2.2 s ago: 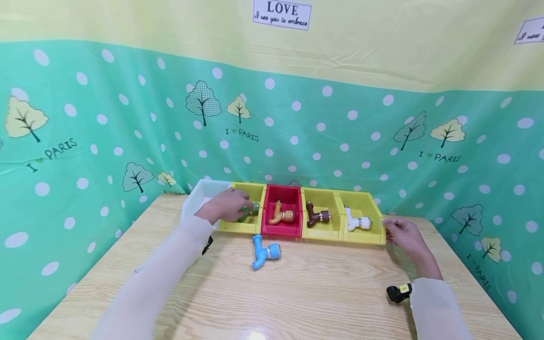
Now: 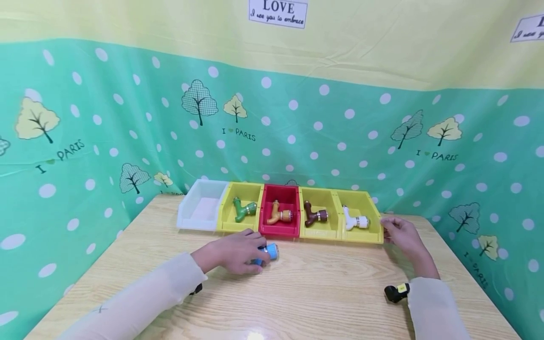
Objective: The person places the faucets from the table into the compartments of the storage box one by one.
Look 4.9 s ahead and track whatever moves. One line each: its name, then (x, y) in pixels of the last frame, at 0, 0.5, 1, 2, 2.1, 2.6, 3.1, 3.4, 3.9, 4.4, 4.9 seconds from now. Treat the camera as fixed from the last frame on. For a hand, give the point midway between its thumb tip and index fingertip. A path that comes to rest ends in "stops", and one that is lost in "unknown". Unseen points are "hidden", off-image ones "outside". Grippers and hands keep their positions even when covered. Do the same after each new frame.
blue plastic faucet: (264, 253) (262, 255) (253, 244) (211, 212) (207, 210) (201, 205) (204, 204) (206, 201) (209, 201) (208, 206) (208, 206)
left hand: (260, 273) (255, 272) (246, 261) (203, 229) (199, 227) (192, 218) (196, 215) (200, 213) (202, 213) (204, 216) (206, 219)

